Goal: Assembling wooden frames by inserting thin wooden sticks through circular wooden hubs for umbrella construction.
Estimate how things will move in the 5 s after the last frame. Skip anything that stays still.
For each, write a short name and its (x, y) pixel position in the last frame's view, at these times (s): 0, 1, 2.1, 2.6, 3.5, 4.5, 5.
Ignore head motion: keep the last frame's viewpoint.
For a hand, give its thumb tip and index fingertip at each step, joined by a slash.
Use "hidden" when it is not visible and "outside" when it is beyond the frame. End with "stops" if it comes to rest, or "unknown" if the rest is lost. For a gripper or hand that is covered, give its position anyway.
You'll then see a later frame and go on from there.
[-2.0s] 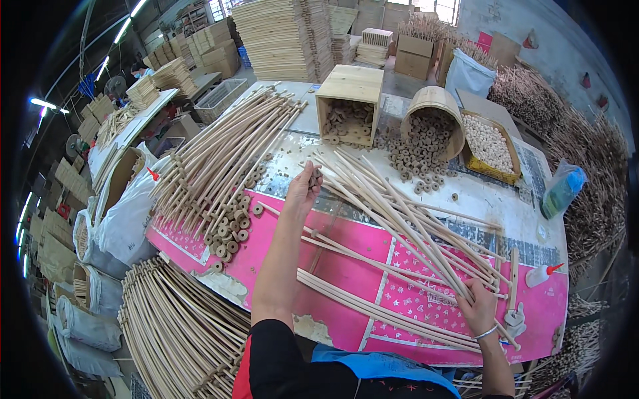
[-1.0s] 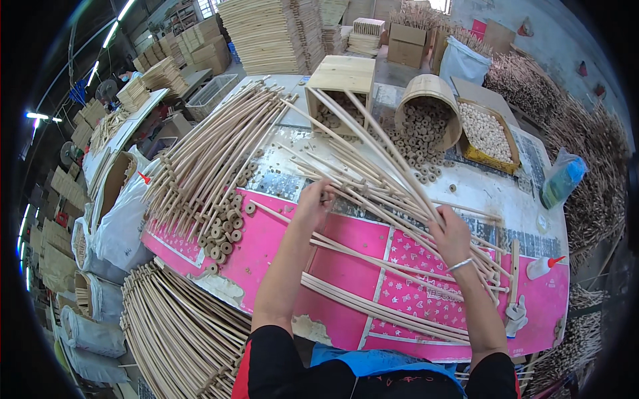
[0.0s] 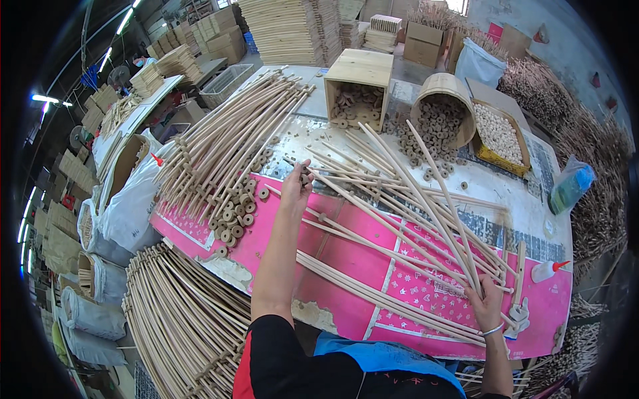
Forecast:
bundle of thin wooden sticks: (431, 219) (423, 171) (430, 230) (428, 194) (426, 243) (421, 255) (420, 253)
handful of small wooden ring hubs: (306, 178) (335, 186) (320, 181) (367, 196) (329, 182) stops
left hand: (296, 163)/(308, 162) (329, 166)/(336, 167) (313, 159)/(329, 165) (377, 182)/(380, 185) (326, 164)/(335, 167) (323, 172)/(333, 165) (326, 171)/(332, 161)
right hand: (469, 289)/(474, 285) (446, 219)/(455, 217) (461, 284)/(466, 286) (445, 230)/(451, 231) (459, 291)/(459, 287) (452, 285)/(449, 273) (450, 285)/(448, 274)

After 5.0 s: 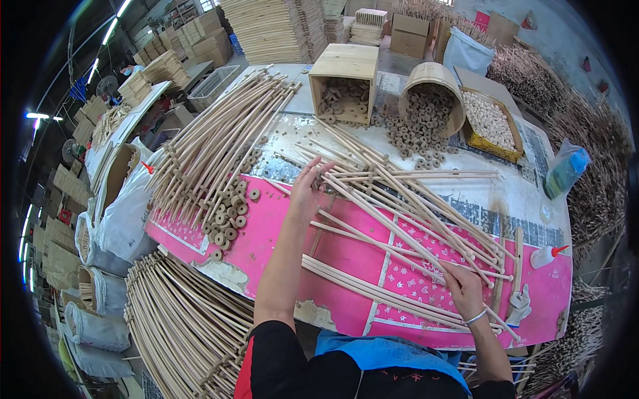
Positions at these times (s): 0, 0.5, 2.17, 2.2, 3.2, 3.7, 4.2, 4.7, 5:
bundle of thin wooden sticks: (414, 245) (417, 246) (416, 224) (416, 224) hidden hidden hidden hidden hidden
bundle of long bare wooden sticks: (379, 294) (379, 294) (379, 294) (379, 294) (379, 294) (379, 294) (383, 302) (397, 274) (402, 249)
single bare wooden stick: (397, 249) (397, 249) (397, 249) (397, 249) (397, 249) (396, 279) (385, 286) hidden hidden
left hand: (315, 168)/(320, 158) (330, 176)/(325, 161) (335, 169)/(346, 151) (343, 174)/(356, 155) (317, 242)/(323, 239) (309, 239)/(313, 237) (280, 204)/(285, 199) (246, 178)/(252, 175) (287, 174)/(299, 172)
right hand: (448, 276)/(445, 265) (450, 275)/(446, 262) (406, 218)/(404, 209) (404, 212)/(401, 204) (435, 263)/(435, 252) (441, 288)/(444, 273) (427, 323)/(433, 310) (445, 324)/(448, 316) (443, 318)/(443, 315)

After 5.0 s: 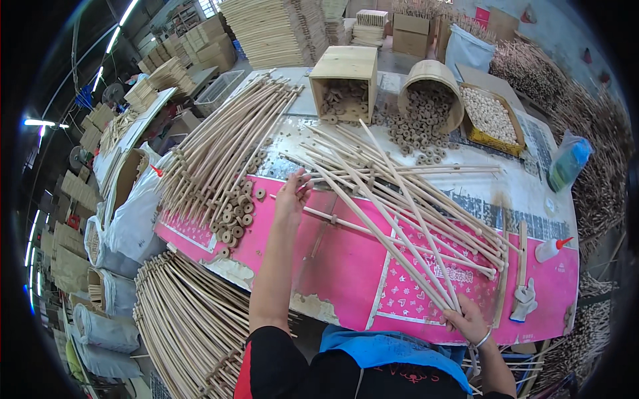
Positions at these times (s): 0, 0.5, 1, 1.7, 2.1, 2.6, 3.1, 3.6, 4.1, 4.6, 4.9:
bundle of long bare wooden sticks: (404, 244) (405, 245) (381, 208) (464, 207) (461, 212) (467, 218) (464, 222) (459, 225) (442, 227) (424, 229) (397, 206)
handful of small wooden ring hubs: hidden hidden hidden (400, 139) (401, 141) (397, 145) (407, 157) (375, 147) (335, 159) (314, 164) (331, 183)
left hand: (291, 173)/(302, 171) (305, 171)/(316, 167) (335, 179)/(341, 173) (408, 157)/(404, 146) (403, 151)/(402, 148) (401, 143)/(402, 140) (413, 166)/(410, 161) (371, 137)/(381, 136) (333, 145)/(343, 141) (312, 146)/(320, 149) (342, 170)/(346, 172)
right hand: (446, 311)/(446, 309) (442, 313)/(441, 310) (415, 248)/(414, 247) (485, 260)/(484, 258) (483, 262)/(482, 261) (486, 265)/(485, 264) (484, 269)/(482, 268) (482, 280)/(479, 278) unknown

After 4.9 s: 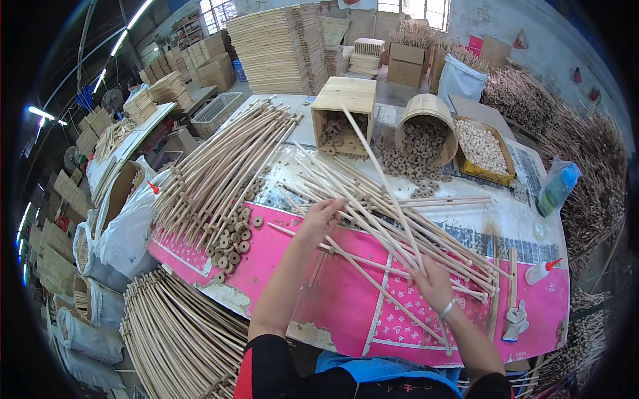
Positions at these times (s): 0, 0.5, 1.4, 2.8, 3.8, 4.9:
bundle of long bare wooden sticks: (391, 237) (409, 251) (397, 241) (388, 268) hidden hidden
handful of small wooden ring hubs: (329, 214) (298, 216) (335, 221) (331, 232) hidden hidden
left hand: (340, 202)/(344, 204) (293, 199)/(302, 198) (343, 208)/(342, 200) (337, 220)/(335, 207) (416, 254)/(422, 266) (436, 230)/(439, 235)
right hand: (414, 270)/(414, 269) (434, 281)/(431, 276) (411, 266)/(414, 266) (416, 308)/(415, 297) (413, 219)/(419, 224) (416, 208)/(414, 213)

